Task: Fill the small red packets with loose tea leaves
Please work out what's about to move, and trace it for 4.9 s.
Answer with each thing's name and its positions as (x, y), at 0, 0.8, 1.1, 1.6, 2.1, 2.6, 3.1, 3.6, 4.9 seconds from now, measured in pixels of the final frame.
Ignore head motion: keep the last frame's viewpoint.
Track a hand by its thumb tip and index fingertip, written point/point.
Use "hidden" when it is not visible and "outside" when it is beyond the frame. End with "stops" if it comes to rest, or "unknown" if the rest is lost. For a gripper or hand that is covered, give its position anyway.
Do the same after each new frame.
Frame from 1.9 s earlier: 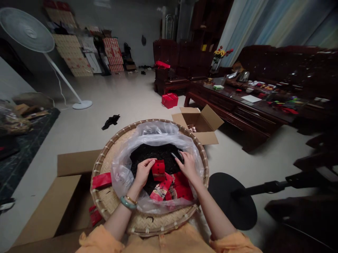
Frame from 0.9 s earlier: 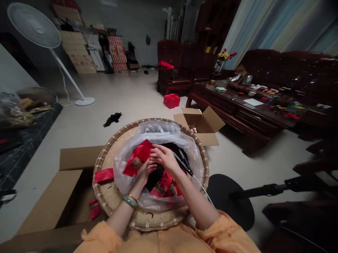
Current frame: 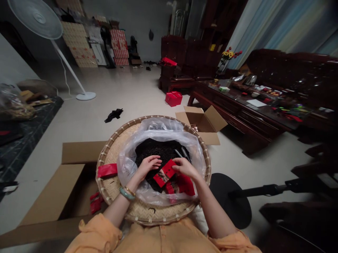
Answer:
small red tea packet: (165, 174) (166, 166) (165, 168) (159, 171) (158, 178) (162, 171) (166, 170) (155, 168) (160, 156)
left hand: (159, 160)/(160, 158) (165, 162)/(165, 161) (165, 164)/(164, 163) (163, 160)/(165, 165) (164, 165)/(168, 172) (162, 165)/(165, 163) (163, 178)/(166, 163) (154, 171)/(154, 161) (160, 160)/(157, 150)
right hand: (172, 167)/(169, 166) (174, 162)/(169, 154) (170, 159)/(172, 162) (164, 167)/(164, 164) (164, 174)/(162, 177) (168, 167)/(164, 167) (167, 161)/(158, 168) (174, 150)/(163, 158) (167, 147)/(167, 141)

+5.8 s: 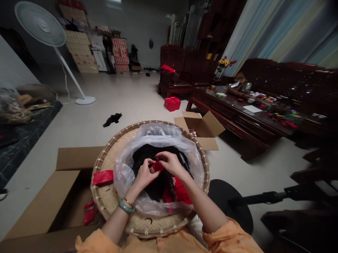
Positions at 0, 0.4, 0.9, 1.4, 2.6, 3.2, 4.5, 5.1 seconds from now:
small red tea packet: (157, 167) (160, 168) (152, 171) (155, 174) (160, 168) (163, 169) (160, 175) (160, 178)
left hand: (158, 171)/(155, 161) (157, 172)/(156, 161) (158, 174)/(157, 166) (161, 180)/(158, 171) (165, 174)/(162, 163) (167, 173)/(165, 165) (165, 170)/(165, 165) (167, 174)/(165, 169)
right hand: (161, 162)/(155, 157) (170, 160)/(168, 157) (159, 177)/(153, 173) (162, 174)/(162, 175) (164, 159)/(159, 158) (168, 165)/(167, 164) (163, 163)/(164, 163) (165, 170)/(170, 173)

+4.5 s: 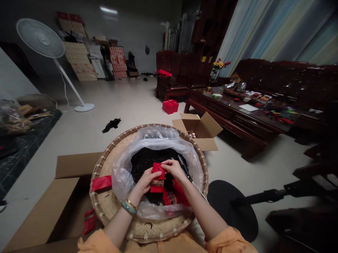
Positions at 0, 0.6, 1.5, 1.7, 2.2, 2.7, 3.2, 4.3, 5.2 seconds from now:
black handheld heat sealer: (185, 170) (185, 170) (176, 161) (179, 163) (167, 165) (160, 170) stops
small red tea packet: (157, 178) (157, 181) (157, 180) (156, 177) (157, 180) (158, 183) (159, 185) stops
left hand: (163, 172)/(162, 168) (165, 176)/(162, 172) (163, 174)/(162, 171) (161, 172)/(161, 169) (161, 175)/(163, 171) (163, 178)/(165, 173) (164, 179)/(165, 175) (156, 168)/(160, 167) (156, 168)/(160, 167)
right hand: (161, 165)/(161, 165) (162, 172)/(168, 175) (170, 160)/(170, 156) (178, 167)/(183, 158) (168, 170)/(166, 162) (164, 175)/(161, 168) (163, 174)/(160, 171) stops

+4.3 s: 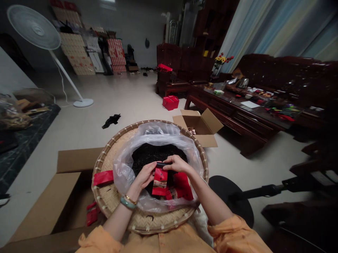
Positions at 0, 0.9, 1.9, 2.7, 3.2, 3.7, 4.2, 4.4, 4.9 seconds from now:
black handheld heat sealer: (164, 165) (164, 165) (163, 164) (173, 154) (170, 156) (168, 156) (163, 162) stops
small red tea packet: (160, 181) (160, 181) (159, 179) (158, 175) (159, 176) (161, 174) (161, 178) stops
left hand: (158, 163)/(162, 163) (158, 164)/(162, 163) (156, 161)/(162, 162) (157, 161)/(162, 164) (158, 162)/(158, 164) (166, 171)/(165, 167) (165, 170)/(164, 169) (156, 161)/(166, 166) (154, 161)/(166, 166)
right hand: (164, 169)/(161, 166) (164, 169)/(161, 166) (163, 168)/(161, 165) (169, 159)/(169, 156) (164, 164)/(167, 159) (167, 155)/(167, 159) (162, 162)/(164, 166) stops

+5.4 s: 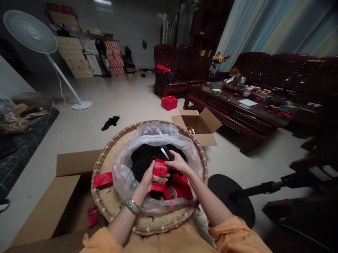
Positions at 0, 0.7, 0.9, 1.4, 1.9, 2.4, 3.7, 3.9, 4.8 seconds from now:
black handheld heat sealer: (169, 155) (178, 151) (180, 156) (178, 154) (179, 156) (179, 156) hidden hidden (180, 165)
small red tea packet: (159, 176) (153, 169) (75, 155) (44, 216) stops
small red tea packet: hidden hidden hidden (172, 188) (177, 187) (178, 187) (163, 169) (162, 169) (156, 173)
left hand: (156, 160)/(165, 166) (144, 157)/(155, 156) (123, 151)/(135, 142) (166, 178)/(168, 175) (174, 197)/(172, 192) (173, 193)/(174, 194) (162, 172)/(159, 175) (161, 172)/(159, 174) (156, 164)/(162, 170)
right hand: (165, 164)/(165, 155) (172, 152)/(173, 150) (176, 148)/(176, 150) (175, 157)/(176, 158) (175, 160)/(177, 159) (177, 160)/(178, 158) (168, 162)/(164, 154) (168, 162)/(164, 154) (164, 166)/(163, 167)

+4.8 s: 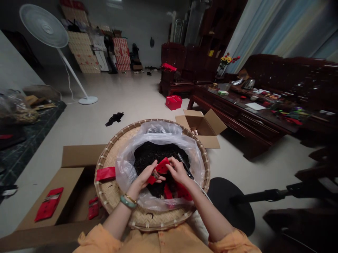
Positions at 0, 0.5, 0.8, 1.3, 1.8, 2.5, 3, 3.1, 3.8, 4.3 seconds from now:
small red tea packet: (158, 171) (161, 173) (164, 172) (165, 168) (152, 161) (147, 161) (147, 162) (147, 161) (155, 160) (156, 160)
left hand: (159, 162)/(164, 169) (164, 170)/(166, 175) (160, 169)/(163, 174) (162, 177)/(163, 161) (153, 167)/(150, 156) (151, 165)/(143, 156) (151, 166)/(144, 156) (151, 166)/(144, 156) (156, 165)/(152, 154) (157, 165)/(154, 156)
right hand: (167, 165)/(165, 165) (162, 172)/(161, 177) (165, 178)/(160, 172) (168, 163)/(160, 168) (170, 154)/(165, 153) (163, 175)/(161, 163) (164, 160)/(164, 155) (166, 158)/(165, 155) (163, 155)/(162, 146) (163, 154)/(157, 148)

